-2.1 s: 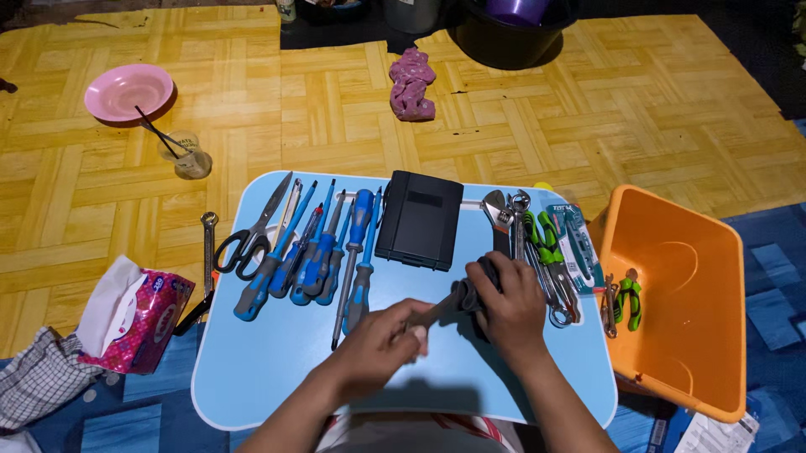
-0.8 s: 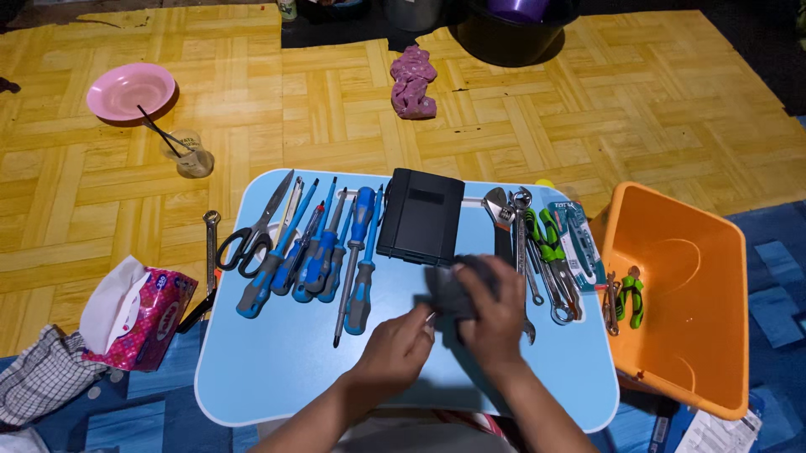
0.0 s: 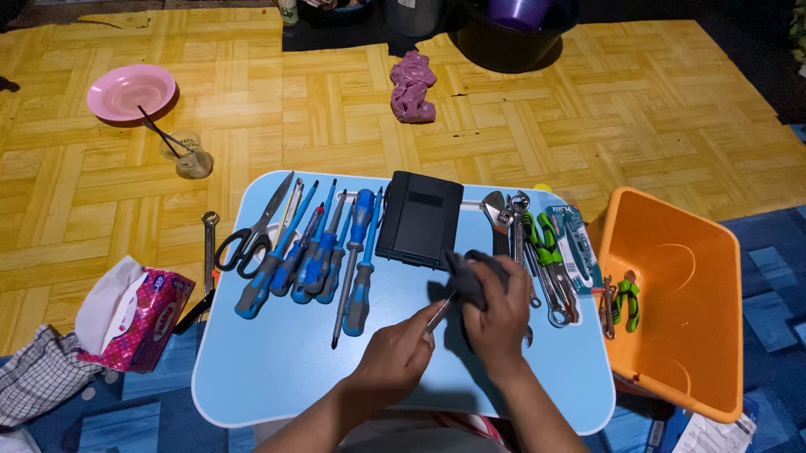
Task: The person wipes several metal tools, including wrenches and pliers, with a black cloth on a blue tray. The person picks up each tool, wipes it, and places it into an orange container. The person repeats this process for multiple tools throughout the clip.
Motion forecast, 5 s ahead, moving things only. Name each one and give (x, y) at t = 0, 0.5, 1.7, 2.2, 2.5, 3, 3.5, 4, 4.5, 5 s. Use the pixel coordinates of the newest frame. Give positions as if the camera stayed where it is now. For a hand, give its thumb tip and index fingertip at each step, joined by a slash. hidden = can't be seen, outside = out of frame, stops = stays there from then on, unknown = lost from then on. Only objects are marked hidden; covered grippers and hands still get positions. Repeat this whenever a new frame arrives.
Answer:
black cloth: (470, 278) (462, 282) (445, 322) (447, 295) (430, 292) (430, 292) (430, 292) (457, 317) (469, 359) (538, 382)
small silver wrench: (441, 312) (441, 314) hidden (434, 308) (455, 336) (630, 249) hidden hidden hidden hidden
adjustable wrench with black handle: (500, 242) (500, 242) (500, 242) (500, 242) (500, 242) (500, 242) (500, 242) (500, 242) (500, 242) (556, 251)
large silver combination wrench: (519, 249) (519, 249) (519, 249) (519, 249) (519, 249) (519, 249) (519, 249) (519, 249) (519, 249) (506, 265)
left hand: (427, 336)/(441, 300) (427, 339)/(441, 314) (436, 338)/(440, 342) (411, 314)/(411, 335) (433, 311)/(449, 350) (451, 321)/(456, 324) (449, 317)/(458, 326) (456, 319)/(454, 293) (475, 305)/(474, 290) (486, 315)/(483, 293)
right hand: (472, 293)/(474, 264) (470, 304)/(467, 271) (451, 324)/(453, 305) (482, 302)/(501, 252) (500, 332)/(498, 324) (624, 249)/(620, 251) (606, 256)/(609, 264) (494, 341)/(509, 271) (487, 391)/(470, 349) (565, 412)/(558, 369)

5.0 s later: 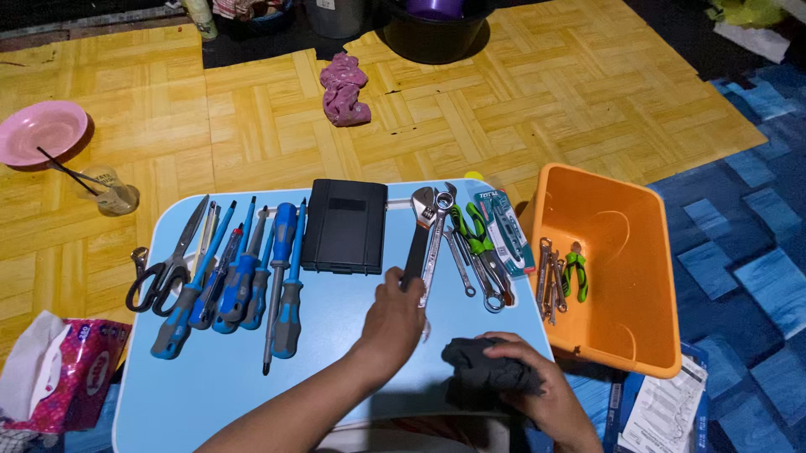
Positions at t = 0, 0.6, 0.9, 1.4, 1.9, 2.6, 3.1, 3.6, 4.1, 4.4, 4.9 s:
black cloth: (485, 370) (480, 337) (483, 334) (389, 373) (434, 304) (448, 291) (436, 307) (393, 330) (394, 338) (413, 323) (405, 321)
adjustable wrench with black handle: (417, 249) (398, 286) (405, 254) (435, 318) (397, 349) (403, 340) (395, 348) (364, 371) (362, 375) (375, 362) (377, 365)
large silver combination wrench: (432, 260) (415, 283) stops
left hand: (419, 313)/(416, 291) (392, 342)/(385, 307) (380, 330)/(376, 287) (383, 402)/(393, 369) (368, 385)/(387, 364) (363, 386)/(388, 361) (363, 381)/(389, 364) (317, 329)/(379, 351) (305, 334)/(379, 355) (302, 334)/(381, 355) (315, 338)/(380, 364)
right hand: (499, 398)/(487, 357) (492, 350)/(490, 312) (490, 345)/(493, 307) (385, 420)/(380, 370) (432, 322)/(425, 299) (441, 317)/(437, 292) (431, 332)/(423, 310) (381, 375)/(373, 348) (391, 377)/(383, 357) (403, 363)/(396, 341) (401, 357)/(396, 339)

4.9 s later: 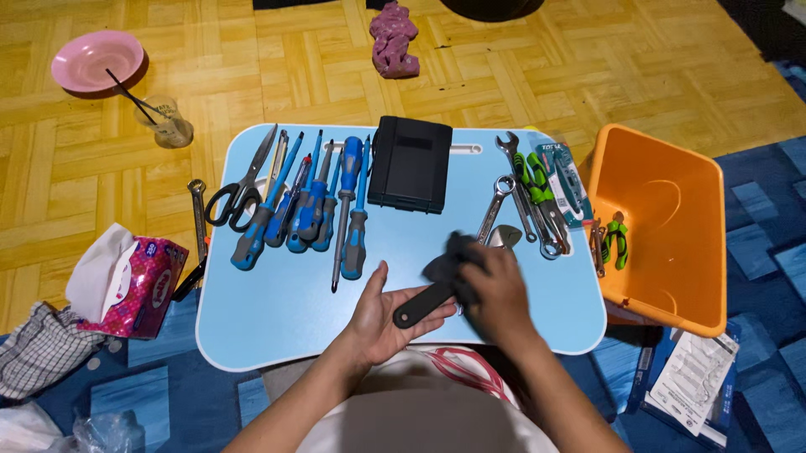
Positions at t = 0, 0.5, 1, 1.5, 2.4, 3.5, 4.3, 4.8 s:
black cloth: (456, 264) (569, 246) (517, 248) (420, 292) (449, 276) (437, 284) (502, 249) (398, 307)
adjustable wrench with black handle: (438, 294) (481, 261) (464, 279) (467, 267) (425, 295) (476, 264) (453, 280) (456, 275)
left hand: (381, 264)/(441, 293) (426, 306)/(437, 287) (426, 318)/(433, 294) (375, 260)/(427, 284) stops
right hand: (465, 287)/(462, 269) (583, 257)/(588, 245) (532, 267)/(530, 246) (427, 330)/(418, 301) (452, 309)/(446, 285) (434, 320)/(434, 298) (500, 274)/(502, 256) (408, 347)/(401, 333)

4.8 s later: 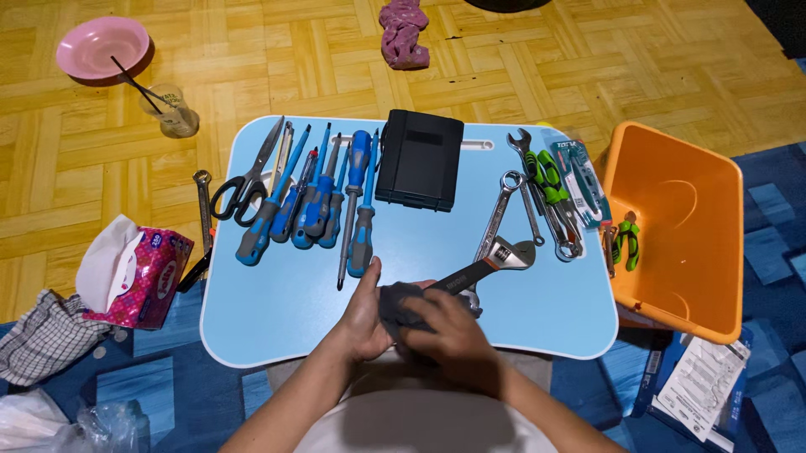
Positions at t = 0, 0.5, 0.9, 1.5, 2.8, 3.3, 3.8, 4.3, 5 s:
black cloth: (403, 308) (525, 246) (406, 306) (511, 248) (523, 270) (523, 270) (523, 270) (523, 270) (495, 251)
adjustable wrench with black handle: (463, 277) (460, 279) (465, 277) (460, 282) (684, 228) (624, 216) (611, 241) (616, 211) (616, 211)
large silver combination wrench: (487, 239) (487, 239) (487, 239) (487, 239) (529, 218) (514, 213) (530, 213) (513, 199) (462, 226)
left hand: (375, 260)/(433, 286) (374, 260)/(433, 289) (373, 260)/(431, 286) (424, 300)/(430, 290) (477, 269)/(483, 246) (465, 259)/(474, 252) (485, 251)/(495, 242) (477, 254)/(470, 228) (430, 303)/(418, 257)
right hand: (413, 349)/(405, 336) (521, 271)/(524, 248) (415, 351)/(408, 337) (515, 276)/(515, 252) (661, 254)/(656, 238) (617, 235)/(623, 239) (605, 243)/(613, 242) (585, 242)/(592, 210) (497, 274)/(498, 255)

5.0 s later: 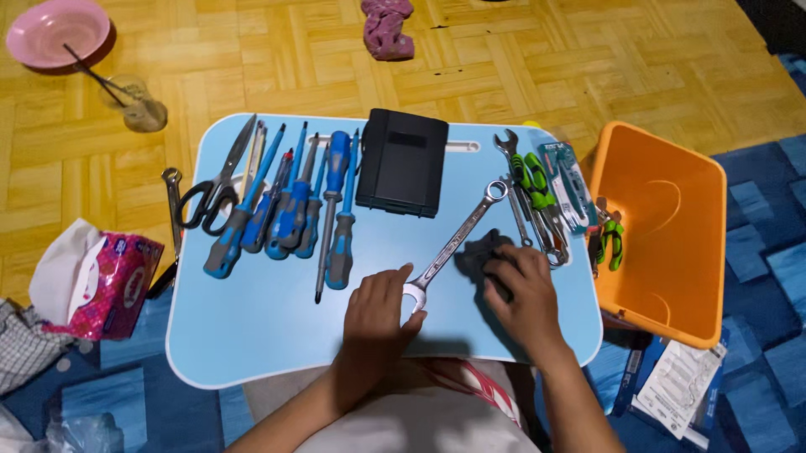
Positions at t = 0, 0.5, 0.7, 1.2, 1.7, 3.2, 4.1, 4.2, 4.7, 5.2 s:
black cloth: (484, 259) (412, 272) (451, 224) (440, 232) (426, 257) (466, 203) (474, 199) (473, 200) (410, 294) (479, 201)
large silver combination wrench: (453, 245) (442, 246) (425, 263) (416, 273) (445, 240) (427, 264) (433, 259) stops
left hand: (418, 315)/(406, 268) (400, 323)/(373, 273) (398, 326)/(373, 274) (398, 325)/(373, 275) (401, 330)/(376, 275) (401, 328)/(376, 277) (404, 330)/(381, 278) (403, 329)/(380, 277) (397, 328)/(380, 276) (398, 325)/(386, 281)
right hand: (486, 284)/(488, 265) (422, 311)/(406, 293) (456, 250)/(447, 232) (445, 261)/(437, 243) (435, 293)/(424, 276) (469, 232)/(464, 217) (479, 224)/(474, 210) (478, 225)/(473, 213) (422, 334)/(405, 319) (483, 226)/(479, 210)

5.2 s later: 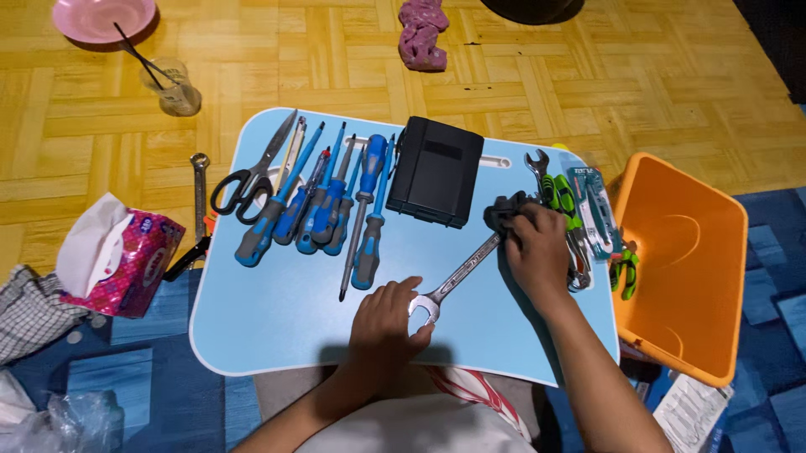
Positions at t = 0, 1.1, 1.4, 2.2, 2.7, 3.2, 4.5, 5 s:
black cloth: (506, 213) (440, 275) (486, 204) (432, 293) (489, 203) (433, 290) (470, 232) (482, 220)
left hand: (422, 326)/(416, 281) (431, 333)/(409, 306) stops
right hand: (511, 238)/(508, 222) (454, 316)/(446, 300) (491, 231)/(490, 218) (444, 331)/(436, 316) (497, 229)/(493, 214) (441, 330)/(433, 313) (479, 263)/(474, 247) (486, 251)/(482, 235)

